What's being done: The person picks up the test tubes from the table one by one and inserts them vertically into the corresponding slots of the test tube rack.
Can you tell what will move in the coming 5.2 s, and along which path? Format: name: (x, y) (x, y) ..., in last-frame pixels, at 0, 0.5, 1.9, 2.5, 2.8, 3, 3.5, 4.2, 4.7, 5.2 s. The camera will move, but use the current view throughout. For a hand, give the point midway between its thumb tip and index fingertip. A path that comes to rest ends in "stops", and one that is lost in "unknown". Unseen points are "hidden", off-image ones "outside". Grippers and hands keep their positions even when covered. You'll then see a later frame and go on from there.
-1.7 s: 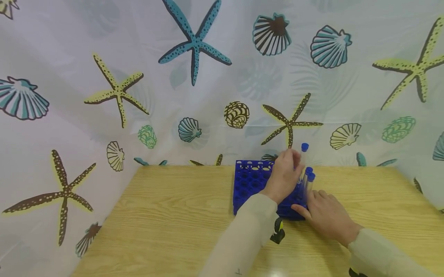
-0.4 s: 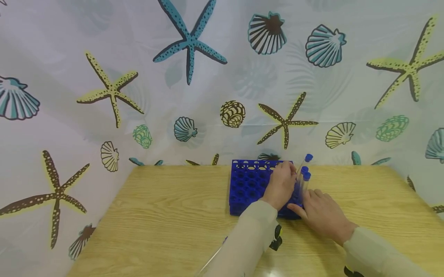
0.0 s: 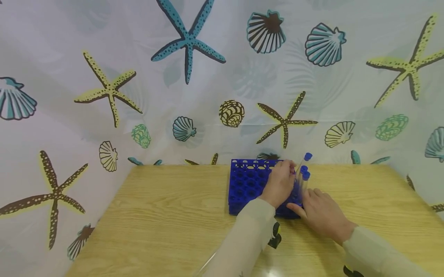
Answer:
clear test tube with blue cap: (209, 260) (209, 260) (209, 260) (209, 260) (209, 260) (209, 260) (209, 260) (212, 262) (212, 260) (214, 252)
left hand: (293, 168) (293, 171) (261, 181) (238, 207) (227, 222) (219, 231) (214, 246) (213, 252) (215, 250) (219, 241)

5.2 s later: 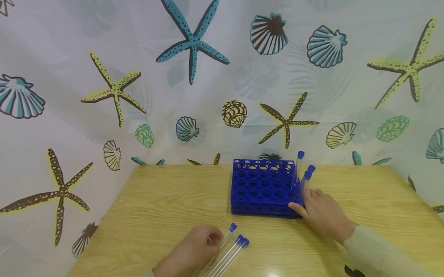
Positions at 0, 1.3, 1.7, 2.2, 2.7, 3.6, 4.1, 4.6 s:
clear test tube with blue cap: (218, 249) (262, 205) (275, 192) (285, 186) (289, 181) (290, 188) (290, 191) (289, 192)
left hand: (222, 240) (263, 199) (275, 188) (285, 179) (288, 175) (289, 185) (289, 187) (286, 187)

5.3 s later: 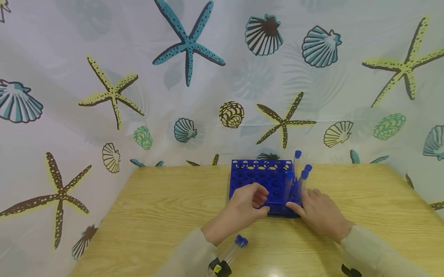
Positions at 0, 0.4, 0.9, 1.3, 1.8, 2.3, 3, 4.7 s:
clear test tube with blue cap: (225, 256) (225, 256) (225, 256) (225, 256) (225, 256) (222, 259) (223, 255) (244, 218)
left hand: (268, 199) (253, 210) (233, 227) (223, 241) (219, 252) (220, 253) (223, 249) (246, 212)

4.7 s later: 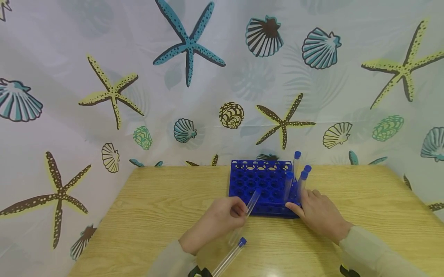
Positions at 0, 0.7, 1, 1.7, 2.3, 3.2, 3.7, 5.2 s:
clear test tube with blue cap: (243, 219) (262, 190) (268, 177) (280, 169) (284, 177) (283, 182) stops
left hand: (245, 213) (263, 189) (268, 178) (279, 170) (283, 176) (283, 181) (283, 181) (250, 215)

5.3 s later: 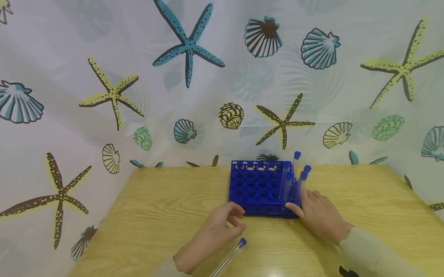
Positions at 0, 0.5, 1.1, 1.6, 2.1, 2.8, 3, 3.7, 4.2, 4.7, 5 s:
clear test tube with blue cap: (226, 262) (226, 262) (226, 262) (225, 262) (226, 262) (234, 254) (235, 250) (244, 226) (247, 209) (256, 192) (261, 182)
left hand: (246, 217) (234, 239) (223, 259) (223, 262) (224, 263) (233, 252) (235, 248) (243, 223) (249, 207) (258, 188) (262, 181)

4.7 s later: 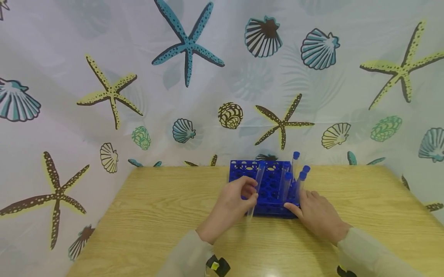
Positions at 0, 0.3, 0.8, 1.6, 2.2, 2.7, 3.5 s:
clear test tube with blue cap: (255, 192) (260, 182) (268, 170) (276, 161) (281, 166) (280, 171) (279, 173)
left hand: (257, 188) (261, 181) (269, 169) (277, 161) (281, 164) (280, 169) (280, 171)

